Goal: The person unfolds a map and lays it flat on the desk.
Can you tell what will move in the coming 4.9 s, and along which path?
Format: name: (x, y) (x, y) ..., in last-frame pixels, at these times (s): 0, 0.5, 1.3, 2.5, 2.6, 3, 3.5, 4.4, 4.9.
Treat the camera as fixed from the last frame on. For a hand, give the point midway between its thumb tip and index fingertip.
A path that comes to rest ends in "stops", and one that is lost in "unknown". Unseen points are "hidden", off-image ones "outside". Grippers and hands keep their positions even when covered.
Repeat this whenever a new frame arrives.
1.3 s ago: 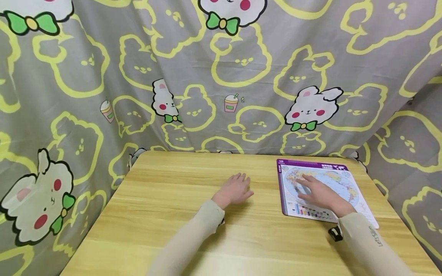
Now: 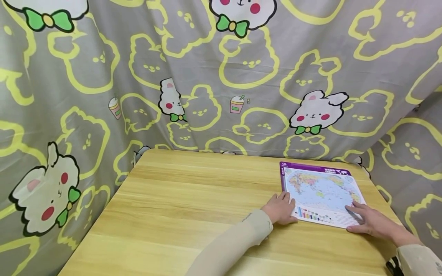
folding world map with purple border: (326, 194) (324, 194) (309, 193) (286, 192) (284, 192) (277, 191) (269, 190) (255, 188) (250, 187)
left hand: (299, 212) (296, 212) (282, 213) unknown
right hand: (350, 220) (349, 220) (334, 220) (307, 217) (305, 217) (298, 217) (289, 214) (275, 210) (268, 209)

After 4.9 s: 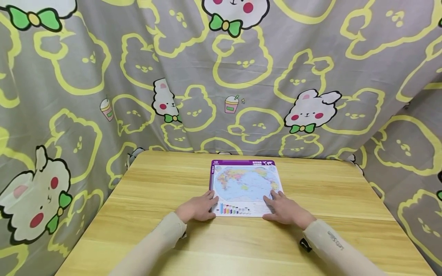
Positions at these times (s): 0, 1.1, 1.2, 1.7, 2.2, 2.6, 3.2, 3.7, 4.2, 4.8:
left hand: (218, 208) (214, 206) (215, 207) (217, 215) (221, 214) (225, 217) (229, 221) (234, 225) (238, 227) (233, 212)
right hand: (265, 209) (260, 209) (260, 209) (264, 209) (267, 207) (270, 206) (273, 203) (277, 201) (279, 199) (276, 202)

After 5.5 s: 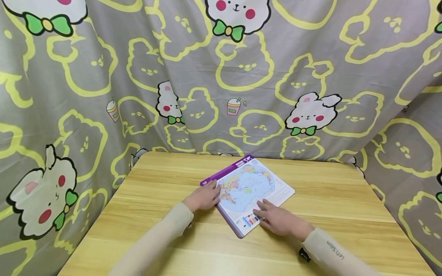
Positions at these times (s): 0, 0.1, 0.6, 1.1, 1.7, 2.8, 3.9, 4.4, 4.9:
right hand: (258, 219) (255, 221) (244, 228) (239, 231) (244, 231) (250, 231) unknown

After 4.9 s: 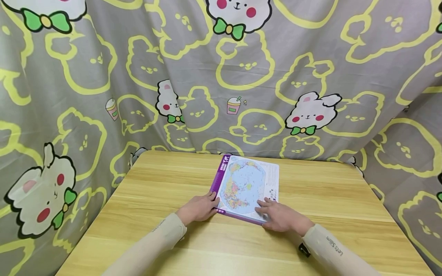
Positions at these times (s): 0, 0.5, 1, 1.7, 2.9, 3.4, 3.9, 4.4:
right hand: (260, 219) (259, 216) (260, 212) (261, 209) (249, 210) (234, 212) (225, 214) (222, 212)

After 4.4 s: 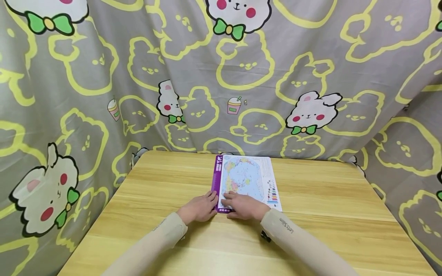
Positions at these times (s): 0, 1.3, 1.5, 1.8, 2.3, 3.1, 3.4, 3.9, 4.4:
folding world map with purple border: (245, 183) (245, 183) (245, 183) (246, 183) (247, 181) (252, 179) (252, 179) stops
right hand: (223, 211) (226, 202) (227, 201) (230, 199) (235, 195) (252, 187) (258, 184) (270, 181) (277, 180)

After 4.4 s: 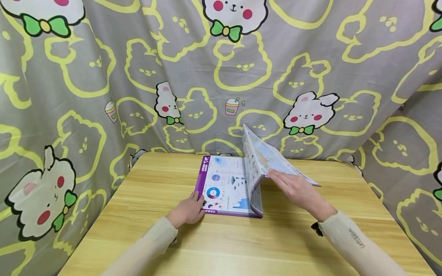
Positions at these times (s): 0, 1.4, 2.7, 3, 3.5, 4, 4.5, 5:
left hand: (205, 205) (186, 203) (179, 203) (178, 202) (176, 202) (172, 202) (169, 201) (167, 199)
right hand: (275, 180) (291, 183) (298, 187) (298, 188) (299, 190) (298, 192) (297, 197) (296, 201)

